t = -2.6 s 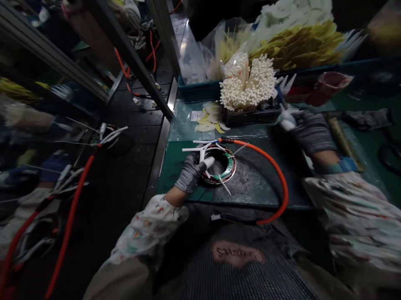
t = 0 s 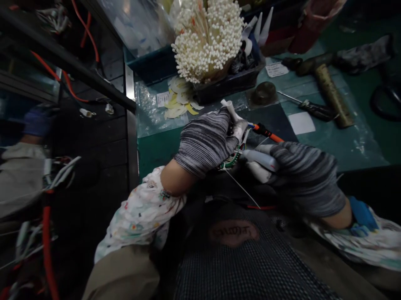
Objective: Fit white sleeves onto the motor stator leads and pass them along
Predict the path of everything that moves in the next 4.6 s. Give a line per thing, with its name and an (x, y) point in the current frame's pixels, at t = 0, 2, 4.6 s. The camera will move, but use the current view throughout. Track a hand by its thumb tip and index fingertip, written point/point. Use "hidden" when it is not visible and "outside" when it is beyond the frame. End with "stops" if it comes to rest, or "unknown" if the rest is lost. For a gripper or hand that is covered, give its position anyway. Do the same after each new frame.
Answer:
motor stator with orange cable and white sleeves: (232, 150) (211, 163) hidden
small white glue bottle: (261, 159) (262, 88) (262, 88)
left hand: (242, 122)/(232, 123) (214, 169)/(198, 154) unknown

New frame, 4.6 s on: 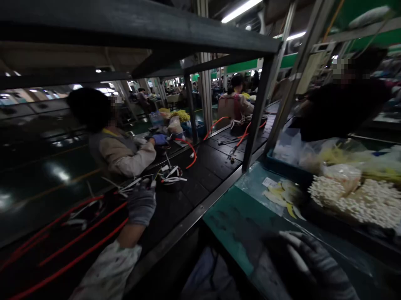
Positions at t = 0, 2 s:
right hand: (288, 249)/(278, 234) (290, 253)/(271, 242)

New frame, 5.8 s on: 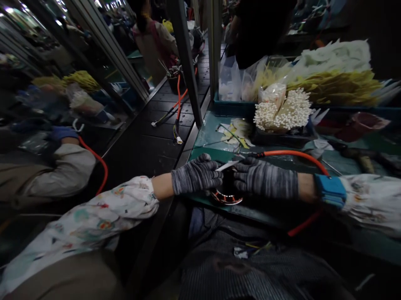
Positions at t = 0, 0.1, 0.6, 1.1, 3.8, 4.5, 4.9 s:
motor stator with orange cable and white sleeves: (227, 183) (227, 185) (228, 181) (236, 188) (230, 183) (226, 180) (229, 179)
left hand: (215, 185)/(217, 187) (214, 185)/(217, 186) (248, 158)/(242, 151) (252, 188)/(252, 188) (244, 211)/(238, 183) (226, 213)/(231, 208) (227, 195)/(233, 165)
right hand: (234, 181)/(230, 185) (244, 186)/(237, 192) (264, 157)/(256, 143) (264, 179)/(257, 169) (278, 176)/(267, 179) (229, 191)/(223, 183) (219, 196)/(216, 190)

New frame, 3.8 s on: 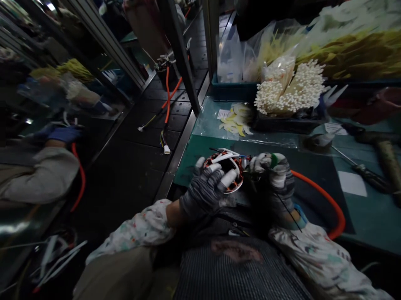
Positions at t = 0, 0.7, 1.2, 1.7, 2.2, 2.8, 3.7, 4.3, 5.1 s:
motor stator with orange cable and white sleeves: (224, 172) (221, 169) (224, 168) (234, 193) (237, 192) (241, 191) (251, 187) (230, 169) (231, 168)
left hand: (238, 200)/(233, 172) (221, 201)/(226, 197) (221, 184)/(229, 154) (228, 222)/(234, 178) unknown
right hand: (275, 165)/(264, 167) (222, 180)/(217, 172) (214, 185)/(212, 179) (229, 214)/(216, 208) (247, 208)/(240, 196) (239, 204)/(253, 172) (253, 203)/(247, 178) (235, 166)/(231, 167) (274, 111)/(287, 108)

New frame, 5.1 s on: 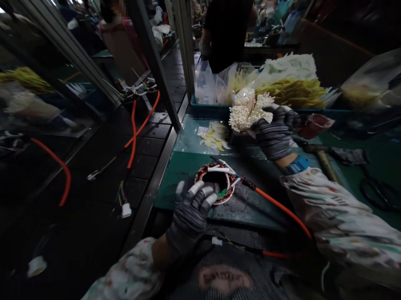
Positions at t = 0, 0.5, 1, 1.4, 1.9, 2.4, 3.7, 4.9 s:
white cable tie: hidden hidden hidden (218, 178) (225, 198) hidden (237, 182) (245, 171)
left hand: (208, 201)/(217, 195) (225, 203)/(218, 195) (225, 202)/(217, 194) (226, 201)/(222, 197) (227, 201)/(221, 196) (226, 202)/(219, 197) (202, 192)/(209, 193) (225, 203)/(216, 190)

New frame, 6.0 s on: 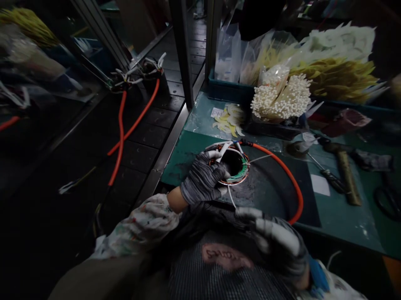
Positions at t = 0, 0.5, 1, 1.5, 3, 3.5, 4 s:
motor stator with orange cable and white sleeves: (230, 164) (228, 164) (229, 164) (230, 163) hidden (232, 184) hidden
small white glue bottle: (301, 146) (301, 146) (301, 146) (301, 146) (245, 205) (247, 217) (261, 215)
white cable tie: (259, 158) (260, 158) (261, 157) (259, 157) hidden (264, 212) hidden
white cable tie: (232, 197) (232, 160) (232, 184) hidden hidden (230, 231) hidden
right hand: (244, 216)/(229, 213) (231, 168)/(229, 167) (235, 172)/(234, 169) (228, 192)/(226, 187) (244, 209)/(243, 197) (243, 216)/(237, 206) (258, 216)/(251, 205)

